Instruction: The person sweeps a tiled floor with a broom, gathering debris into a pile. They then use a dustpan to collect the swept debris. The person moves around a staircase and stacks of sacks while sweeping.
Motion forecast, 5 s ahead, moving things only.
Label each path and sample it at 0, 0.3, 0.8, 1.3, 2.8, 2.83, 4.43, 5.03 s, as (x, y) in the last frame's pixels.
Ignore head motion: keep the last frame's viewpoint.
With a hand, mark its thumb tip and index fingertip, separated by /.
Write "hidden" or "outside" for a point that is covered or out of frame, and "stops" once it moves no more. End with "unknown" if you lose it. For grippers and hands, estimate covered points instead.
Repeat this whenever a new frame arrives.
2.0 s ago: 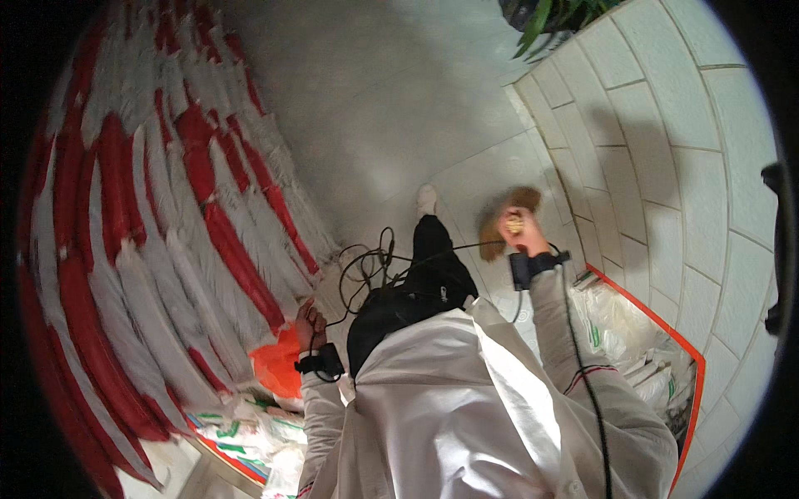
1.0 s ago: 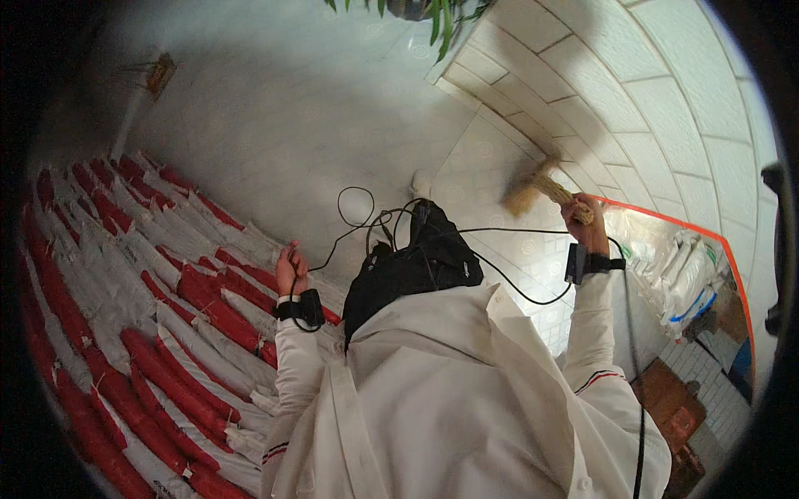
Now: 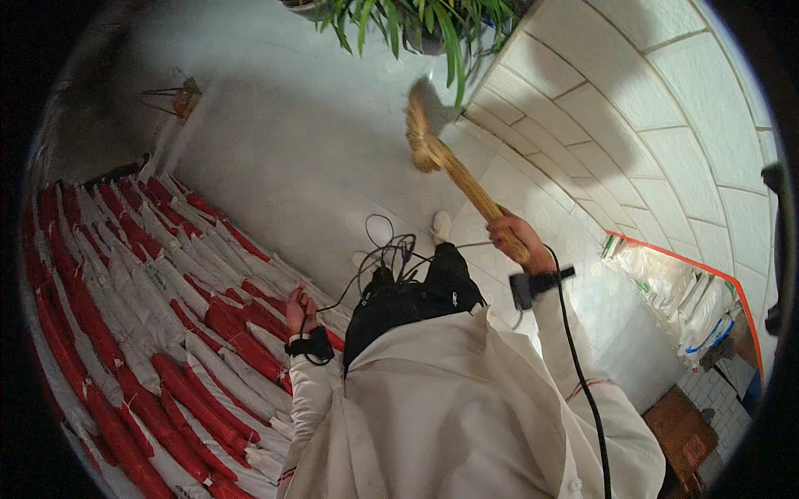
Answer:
straw broom: (447, 160) (452, 199) (435, 252) (318, 90) (242, 29) (233, 26) outside outside
left hand: (296, 288)/(304, 285) (278, 272)/(284, 269) (250, 284)/(256, 279) (210, 269)/(217, 264) (156, 174)/(160, 172) (152, 169)/(154, 169) (124, 70)/(127, 67) (133, 53)/(136, 50)
right hand: (496, 225)/(489, 207) (521, 265)/(508, 264) (465, 218)/(468, 219) (321, 97)/(322, 93) (246, 27)/(250, 25) (238, 20)/(242, 19) outside outside

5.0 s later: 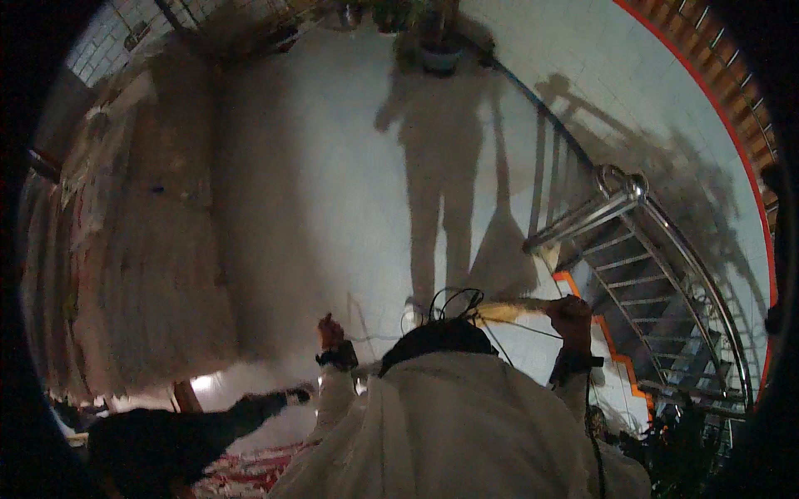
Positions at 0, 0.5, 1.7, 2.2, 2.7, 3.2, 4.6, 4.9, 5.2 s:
straw broom: (524, 306) (481, 193) (354, 44) (324, 16) (301, 6) (278, 9) (310, 7) (302, 7) (307, 21)
left hand: (325, 317)/(331, 312) (308, 297)/(313, 298) (254, 136)/(259, 139) (263, 120)/(263, 125) (245, 103)/(242, 104) (211, 100)/(213, 104) (272, 31)/(270, 35) (274, 18)/(271, 21) (278, 14)/(274, 17)
right hand: (563, 303)/(564, 312) (514, 173)/(518, 183) (364, 35)/(366, 38) (331, 12)/(332, 13) (306, 7)/(306, 9) (288, 10)/(286, 11) (296, 19)/(299, 19) (298, 11)/(299, 13) (291, 30)/(292, 32)

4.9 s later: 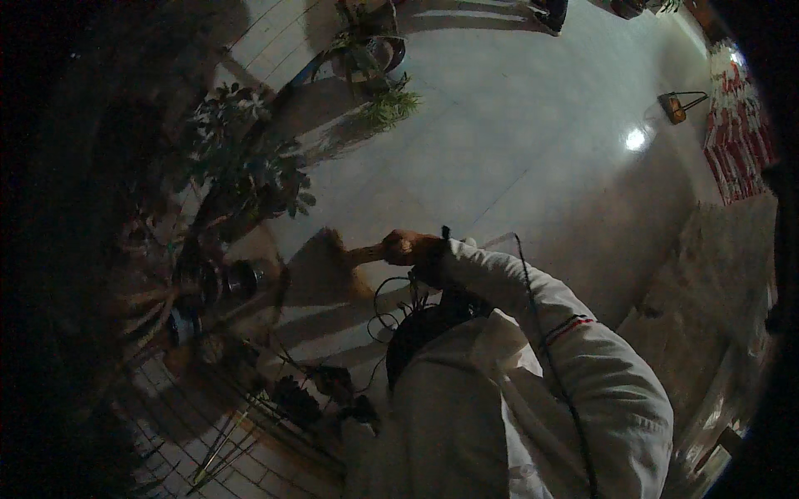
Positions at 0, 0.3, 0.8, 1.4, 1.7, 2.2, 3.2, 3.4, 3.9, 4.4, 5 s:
straw broom: (360, 256) (414, 215) (459, 186) (384, 191) (461, 197) (526, 178) (522, 182) (547, 214) (502, 278) (414, 331) (493, 293)
left hand: (327, 375)/(337, 377) (314, 371)/(325, 374) (314, 276)/(321, 285) (276, 213)/(278, 222) (277, 204)/(280, 213) (335, 186)/(336, 196) (334, 147)/(335, 158) (348, 153)/(350, 163) (396, 160)/(392, 170) (421, 144)/(414, 143) (432, 131)/(428, 138)
right hand: (385, 256)/(379, 258) (462, 234)/(457, 237) (457, 237)/(460, 228) (417, 229)/(420, 217) (487, 238)/(493, 227) (509, 222)/(513, 220) (548, 228)/(539, 225) (549, 258)/(546, 256) (477, 345)/(473, 338) (396, 353)/(395, 347) (483, 288)/(495, 292)

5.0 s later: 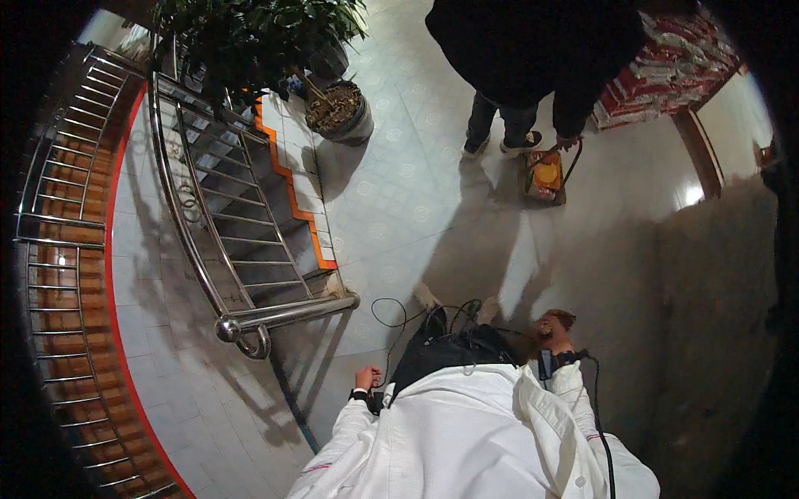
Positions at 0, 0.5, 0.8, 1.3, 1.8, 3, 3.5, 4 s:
straw broom: (544, 327) (538, 283) (529, 213) (452, 59) (465, 80) (554, 293) (618, 265) (633, 263)
left hand: (370, 367)/(377, 370) (374, 288)/(381, 293) (350, 243)/(356, 246) (332, 155)/(337, 160) (369, 125)/(368, 129) (498, 143)/(494, 148) (516, 148)/(514, 150) (535, 164)/(537, 167)
right hand: (537, 339)/(544, 324) (538, 283)/(545, 272) (536, 202)/(534, 202) (494, 66)/(489, 68) (495, 105)/(488, 103) (529, 305)/(523, 305) (608, 290)/(604, 286) (628, 293)/(626, 290)

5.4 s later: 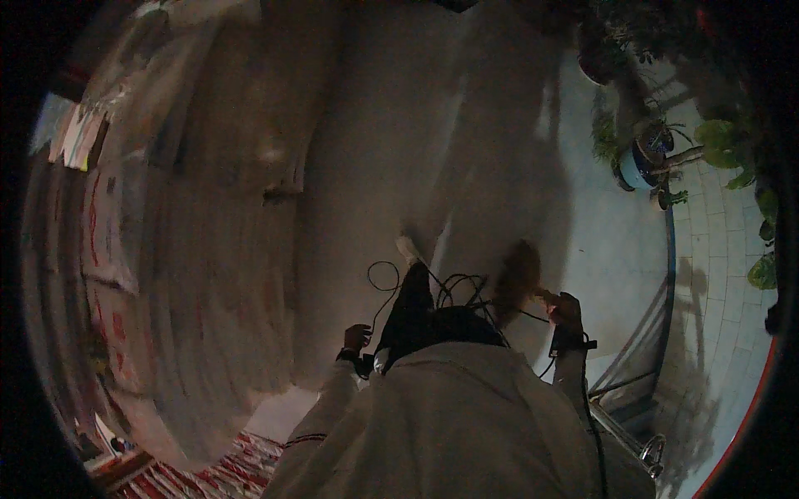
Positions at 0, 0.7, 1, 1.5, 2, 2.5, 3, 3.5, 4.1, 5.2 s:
straw broom: (529, 287) (532, 225) (499, 109) (427, 21) outside outside outside (398, 29) (358, 25) (293, 15)
left hand: (365, 332)/(370, 330) (339, 249)/(345, 251) (325, 203)/(333, 206) (327, 134)/(328, 132) (314, 71)/(318, 73) (297, 22)/(300, 28) (317, 5)/(318, 9) outside outside outside
right hand: (554, 303)/(552, 304) (549, 205)/(552, 206) (502, 92)/(506, 94) (434, 24)/(432, 30) (377, 1)/(379, 6) outside outside (366, 33)/(365, 36) (313, 10)/(313, 16) (282, 22)/(283, 23)

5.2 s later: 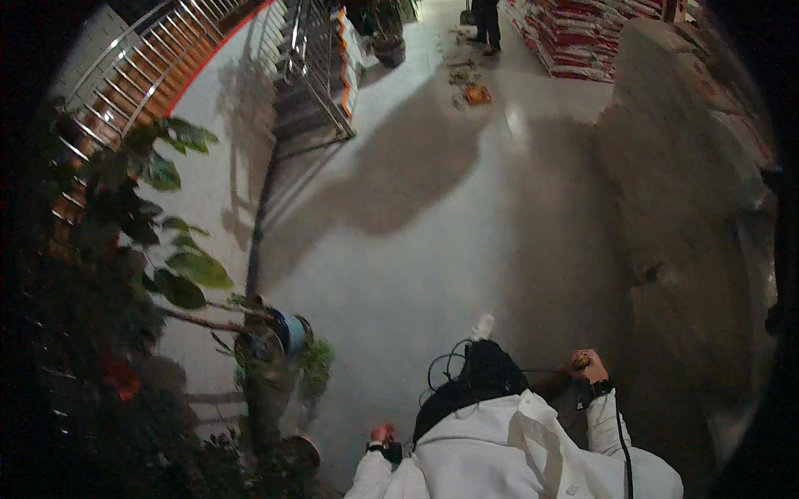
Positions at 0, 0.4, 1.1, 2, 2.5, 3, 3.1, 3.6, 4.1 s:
straw broom: (568, 372) (549, 244) (515, 206) (462, 97) (389, 82) (338, 108) (344, 104) (400, 54) (398, 44)
left hand: (391, 423)/(394, 426) (391, 332)/(398, 332) (365, 281)/(372, 282) (346, 184)/(351, 186) (345, 178)/(350, 181) (326, 196)/(331, 197) (326, 192)/(332, 192) (341, 147)/(346, 148) (343, 120)/(347, 122)
right hand: (584, 355)/(582, 353) (583, 265)/(581, 269) (550, 205)/(544, 209) (478, 108)/(478, 111) (411, 85)/(412, 89) (367, 96)/(366, 100) (374, 92)/(371, 94) (415, 49)/(417, 51) (421, 36)/(422, 41)

